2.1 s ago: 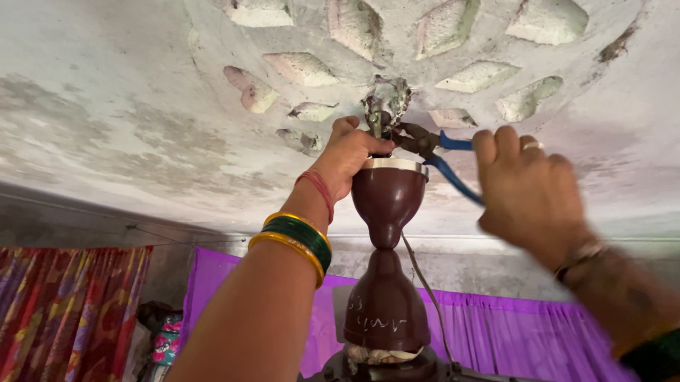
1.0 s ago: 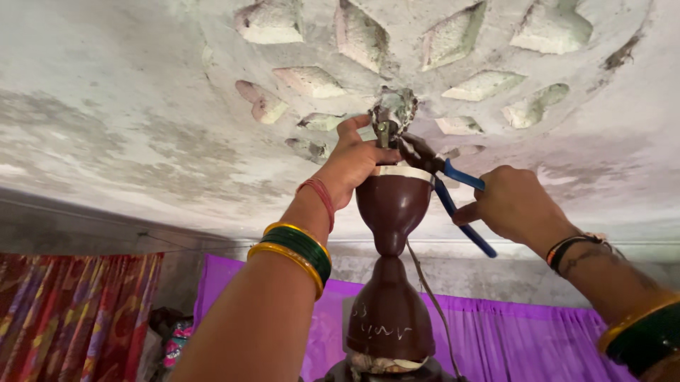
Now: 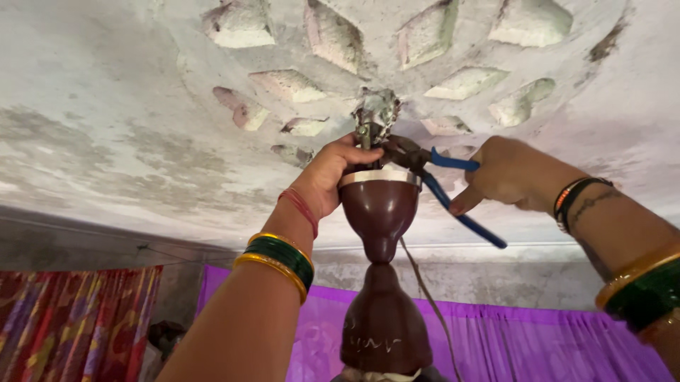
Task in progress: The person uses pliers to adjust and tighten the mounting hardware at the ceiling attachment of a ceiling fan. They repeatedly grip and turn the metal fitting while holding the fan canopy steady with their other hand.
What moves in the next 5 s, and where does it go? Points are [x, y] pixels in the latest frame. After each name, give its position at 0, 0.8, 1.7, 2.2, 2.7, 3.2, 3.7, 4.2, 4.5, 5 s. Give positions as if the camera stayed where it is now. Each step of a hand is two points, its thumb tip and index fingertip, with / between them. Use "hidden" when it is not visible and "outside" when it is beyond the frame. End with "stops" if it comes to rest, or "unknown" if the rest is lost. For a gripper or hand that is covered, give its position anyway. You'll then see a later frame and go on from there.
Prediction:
blue-handled pliers: [430, 168] [431, 172] [438, 151] [448, 177] [446, 179] [438, 176] [437, 167] [444, 169] [447, 161] [489, 177]
left hand: [379, 150]/[382, 139] [380, 152]/[385, 149] [376, 151]/[383, 147] [379, 145]/[383, 146] [371, 120]/[387, 139] [370, 117]/[387, 142] [416, 118]/[402, 137] [443, 210]/[415, 148] [446, 210]/[410, 137] [445, 147]/[446, 151]
right hand: [456, 211]/[484, 193] [439, 198]/[477, 206] [469, 191]/[492, 169] [461, 208]/[508, 210] [450, 206]/[473, 231] [435, 200]/[454, 225] [440, 187]/[456, 211] [448, 210]/[467, 219] [457, 199]/[467, 217] [507, 199]/[543, 199]

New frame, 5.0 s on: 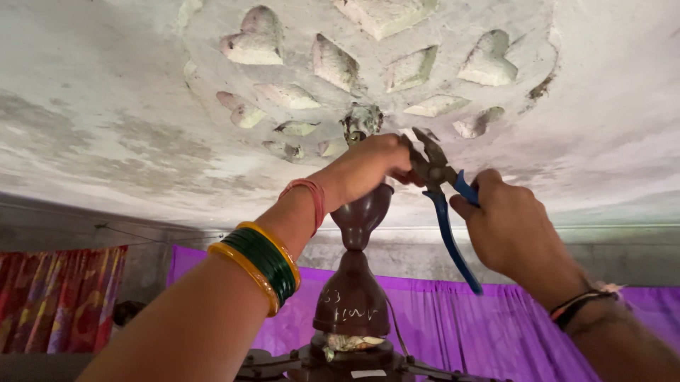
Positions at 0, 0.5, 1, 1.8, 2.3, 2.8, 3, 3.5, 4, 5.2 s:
blue-handled pliers: [443, 183] [426, 166] [437, 192] [405, 175] [403, 173] [402, 170] [402, 172] [444, 182] [515, 194] [473, 194]
left hand: [412, 158]/[413, 160] [398, 128]/[391, 154] [369, 139]/[342, 137] [363, 154]/[367, 152] [362, 155]/[367, 154] [364, 159]/[371, 152] [362, 158]/[369, 152] [386, 156]/[374, 144] [513, 187]/[524, 233] [474, 178]/[478, 210]
right hand: [455, 200]/[480, 201] [429, 223]/[459, 193] [443, 211]/[460, 221] [414, 184]/[425, 203] [408, 168]/[414, 184] [407, 168]/[417, 188] [405, 174]/[416, 191] [446, 189]/[452, 211] [529, 216]/[534, 222] [515, 214]/[528, 250]

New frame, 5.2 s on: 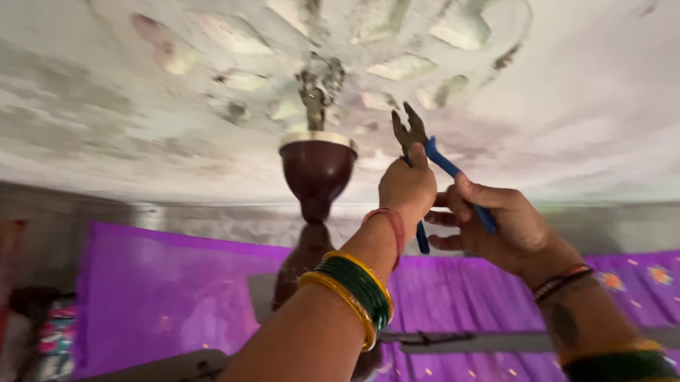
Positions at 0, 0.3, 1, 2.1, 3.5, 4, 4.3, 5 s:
blue-handled pliers: [422, 156] [409, 150] [345, 126] [355, 129] [345, 105] [343, 95] [337, 114] [334, 118]
left hand: [424, 138]/[423, 174] [375, 90]/[367, 90] [300, 89]/[308, 98] [312, 94]/[317, 103] [299, 94]/[309, 99] [294, 93]/[304, 94] [295, 94]/[307, 95] [297, 95]/[309, 97]
right hand: [462, 177]/[472, 214] [432, 159]/[442, 197] [363, 139]/[364, 162] [378, 139]/[378, 159] [384, 114]/[388, 77] [394, 107]/[383, 69] [380, 141]/[387, 113] [374, 146]/[379, 105]

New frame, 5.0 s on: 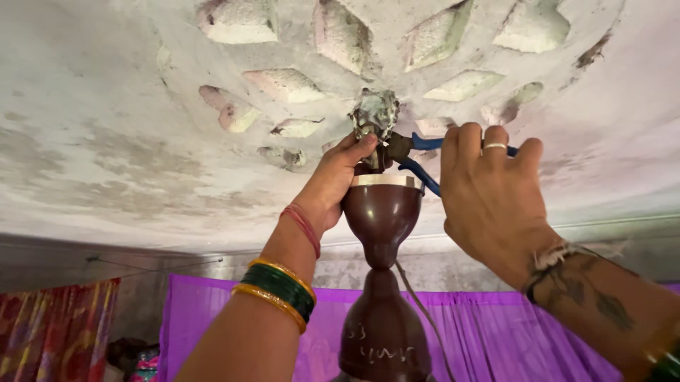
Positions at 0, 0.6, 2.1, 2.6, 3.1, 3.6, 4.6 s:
blue-handled pliers: [416, 154] [419, 150] [485, 112] [475, 142] [460, 145] [457, 144] [473, 153]
left hand: [372, 135]/[384, 135] [372, 136]/[382, 133] [397, 141]/[397, 132] [398, 146]/[401, 136] stops
right hand: [467, 179]/[469, 132] [480, 168]/[473, 117] [558, 121]/[539, 75] [525, 160]/[530, 116] [507, 157]/[510, 136] [505, 155]/[505, 121] [504, 160]/[509, 143]

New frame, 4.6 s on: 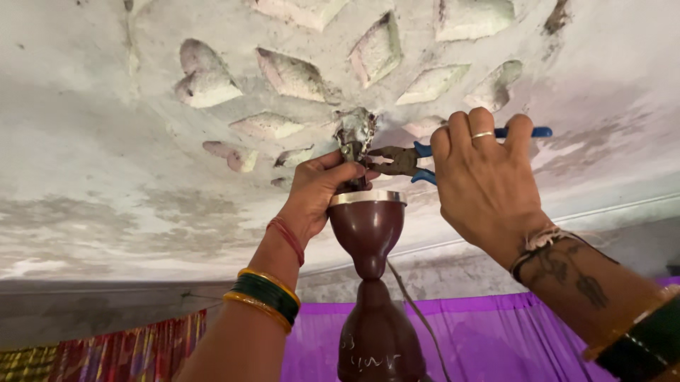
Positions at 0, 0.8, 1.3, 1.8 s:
blue-handled pliers: [423, 162] [425, 177] [451, 188] [379, 172]
left hand: [360, 167]/[366, 158] [364, 164]/[361, 152] [367, 166]/[356, 154] [356, 143]/[365, 161]
right hand: [454, 163]/[456, 146] [452, 200]/[460, 168] [448, 232]/[471, 218] [385, 218]/[415, 201]

